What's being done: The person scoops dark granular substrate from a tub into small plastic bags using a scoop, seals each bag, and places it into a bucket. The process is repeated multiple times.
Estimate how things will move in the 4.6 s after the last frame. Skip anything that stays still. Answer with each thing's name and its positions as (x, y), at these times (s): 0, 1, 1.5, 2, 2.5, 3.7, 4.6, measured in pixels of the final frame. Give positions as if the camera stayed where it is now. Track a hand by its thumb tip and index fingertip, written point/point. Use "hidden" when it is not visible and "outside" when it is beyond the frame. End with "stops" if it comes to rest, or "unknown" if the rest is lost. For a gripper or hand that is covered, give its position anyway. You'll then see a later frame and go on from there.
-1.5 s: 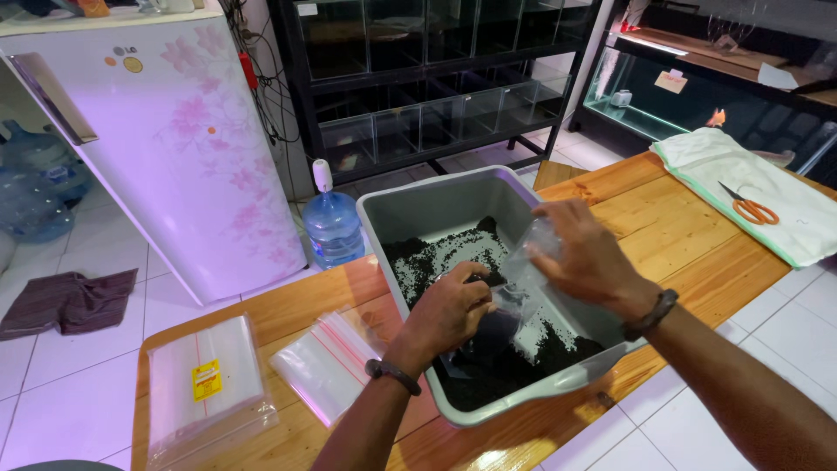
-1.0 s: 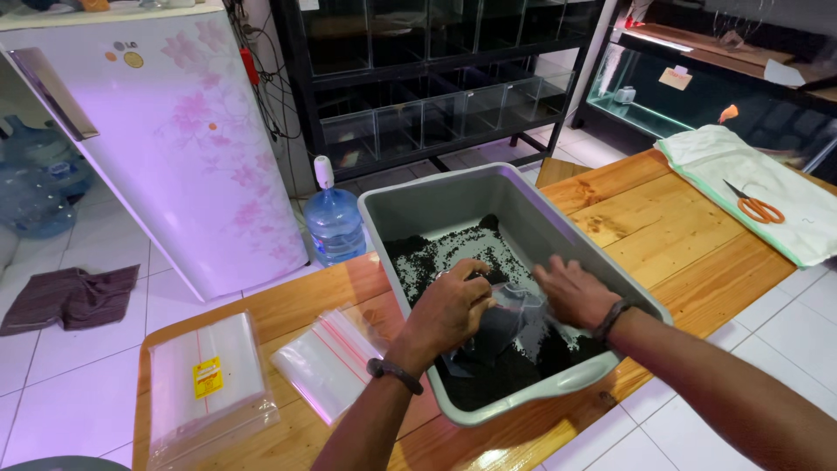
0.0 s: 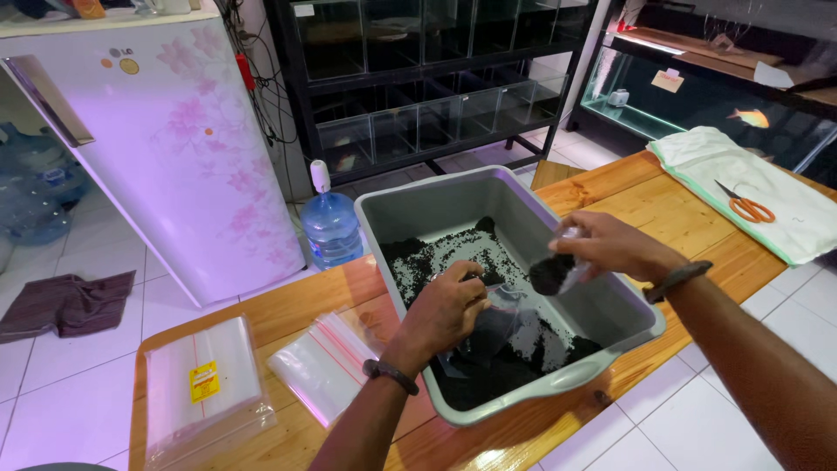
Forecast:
clear plastic scoop: (558, 268) (562, 318) (537, 358) stops
clear zip bag: (493, 326) (493, 324) (486, 336) (480, 333) (474, 302) (470, 312) (441, 266)
left hand: (486, 303)/(484, 303) (486, 303)/(482, 304) (493, 305)/(482, 308) (489, 285)/(485, 282) (442, 247)/(445, 257) (439, 245)/(442, 239) (376, 216)/(378, 229)
right hand: (547, 244)/(556, 234) (551, 305)/(580, 293) (511, 326)/(514, 328) (508, 320)/(510, 329) (524, 268)/(521, 280) (526, 287)/(522, 281) (513, 202)/(515, 199)

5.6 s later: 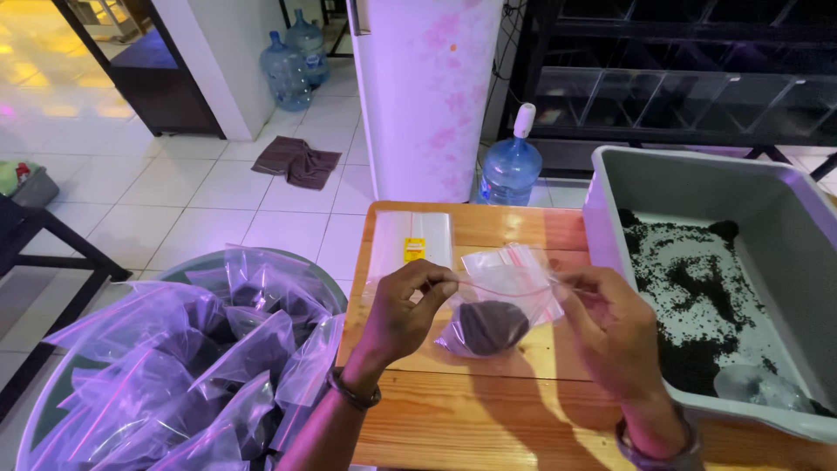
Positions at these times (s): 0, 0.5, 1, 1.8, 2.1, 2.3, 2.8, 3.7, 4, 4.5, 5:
clear zip bag: (490, 314) (491, 316) (494, 320) (489, 320) (494, 324) (494, 320) (494, 315) (266, 352) (195, 375) (214, 387) (221, 384)
left hand: (453, 286)/(456, 286) (484, 289)/(473, 270) (498, 289)/(488, 265) (423, 267)/(405, 237) (504, 290)/(493, 257) (492, 283)/(481, 253) (486, 313)/(473, 281) (256, 343)/(256, 335) (190, 365)/(190, 366) (196, 380)/(204, 393) (195, 380)/(174, 376)
right hand: (558, 294)/(559, 279) (535, 296)/(541, 285) (518, 294)/(513, 287) (522, 290)/(521, 289) (517, 290)/(518, 283) (571, 295)/(574, 287) (543, 309)/(546, 294) (335, 304)/(335, 307) (253, 331)/(253, 338) (260, 345)/(262, 353) (257, 355)/(264, 356)

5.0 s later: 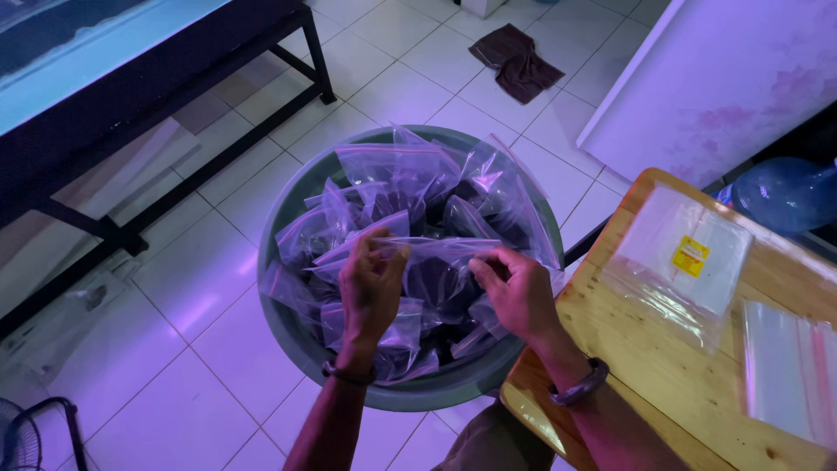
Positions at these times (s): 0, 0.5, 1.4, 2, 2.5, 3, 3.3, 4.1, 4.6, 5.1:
clear zip bag: hidden hidden (785, 353) (810, 367) (745, 359) (806, 316) (782, 340) (764, 344) (763, 352) (781, 362)
left hand: (410, 250)/(392, 234) (561, 275)/(554, 269) (748, 397)/(756, 373) (831, 378)/(760, 348) (753, 337)/(736, 355) outside (836, 389)/(834, 390) (831, 412)/(834, 399) (815, 394)/(809, 398) outside/(824, 404)
right hand: (469, 262)/(470, 264) (569, 272)/(567, 268) (761, 412)/(786, 392) (776, 396)/(777, 373) (776, 399)/(802, 376) (783, 398)/(796, 375) (832, 408)/outside outside/(825, 405) (781, 400)/(793, 410) outside/(817, 408)

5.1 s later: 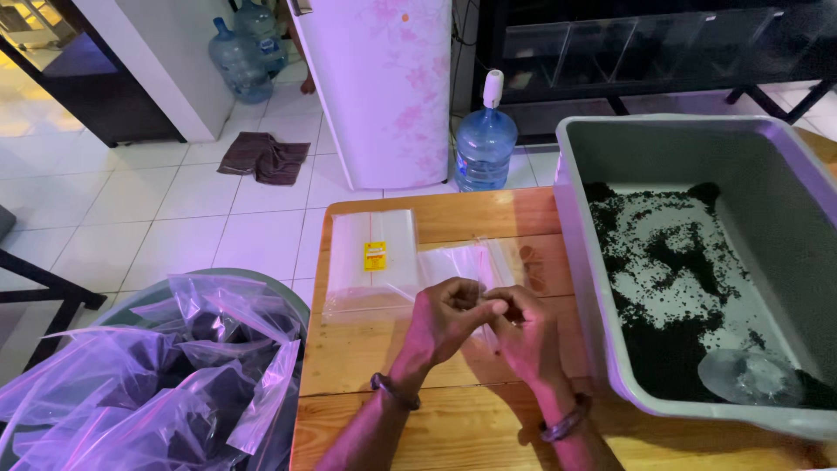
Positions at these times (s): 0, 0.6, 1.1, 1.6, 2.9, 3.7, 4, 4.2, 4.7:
clear plastic scoop: (749, 377) (749, 377) (749, 377) (749, 377) (718, 375) (716, 218) (668, 201) (632, 195) (570, 204)
clear zip bag: (455, 285) (469, 283) (490, 278) (575, 293) (599, 271) (591, 269) (587, 268) (585, 268) (589, 273)
left hand: (496, 304)/(487, 293) (452, 284)/(451, 295) (467, 302)/(483, 300) (558, 292)/(537, 285) (559, 263)/(559, 267) (554, 263)/(555, 261) (550, 262)/(546, 262) stops
right hand: (487, 294)/(483, 301) (530, 287)/(532, 286) (551, 286)/(527, 265) (650, 271)/(635, 261) (735, 378)/(726, 365) (696, 230)/(737, 216) (645, 211)/(689, 193) (613, 207)/(652, 191) (561, 226)/(569, 196)

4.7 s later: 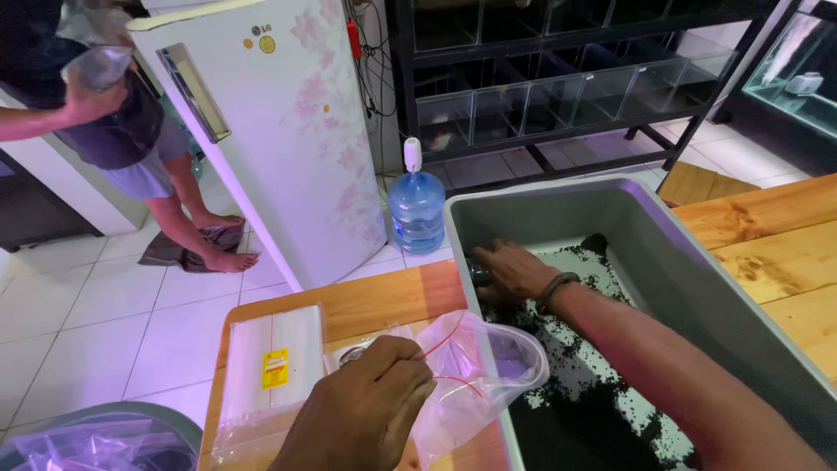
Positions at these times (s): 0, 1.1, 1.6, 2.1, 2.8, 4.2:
clear plastic scoop: (481, 272) (554, 420) (615, 384) (616, 306) (657, 310) (625, 272)
clear zip bag: (473, 377) (583, 344) (561, 306) (549, 340) (534, 331) (548, 347)
left hand: (427, 383)/(425, 382) (509, 343)/(498, 344) (534, 300)/(534, 294) (545, 329)/(544, 318) (522, 298)/(519, 297) (549, 309)/(547, 302)
right hand: (477, 294)/(480, 263) (588, 463)/(541, 435) (626, 428)/(574, 380) (594, 310)/(620, 285) (658, 332)/(651, 296) (620, 268)/(619, 257)

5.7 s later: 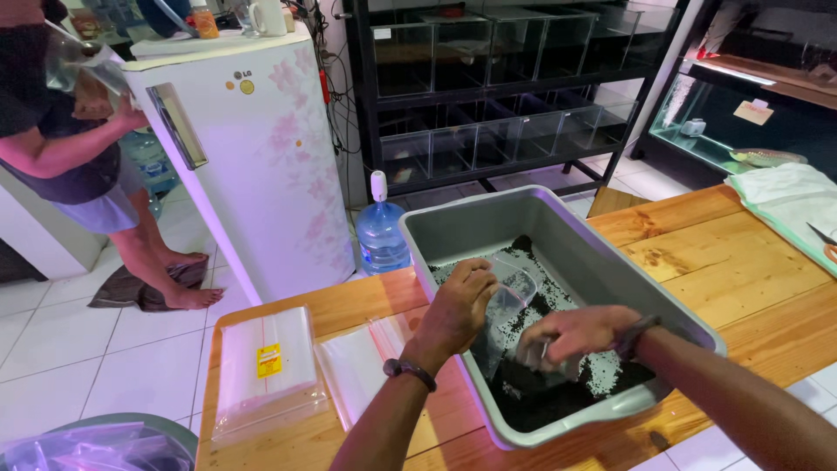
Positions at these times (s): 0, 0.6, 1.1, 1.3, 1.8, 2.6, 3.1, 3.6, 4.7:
clear plastic scoop: (543, 356) (525, 255) (588, 308) (565, 361) (536, 371) (530, 253) (578, 277) (518, 373) (527, 254)
right hand: (542, 363)/(524, 366) (523, 277)/(524, 240) (595, 320)/(582, 301) (579, 368)/(566, 352) (537, 382)/(522, 376) (524, 273)/(539, 246) (565, 297)/(581, 272) (534, 396)/(512, 375) (526, 273)/(529, 239)

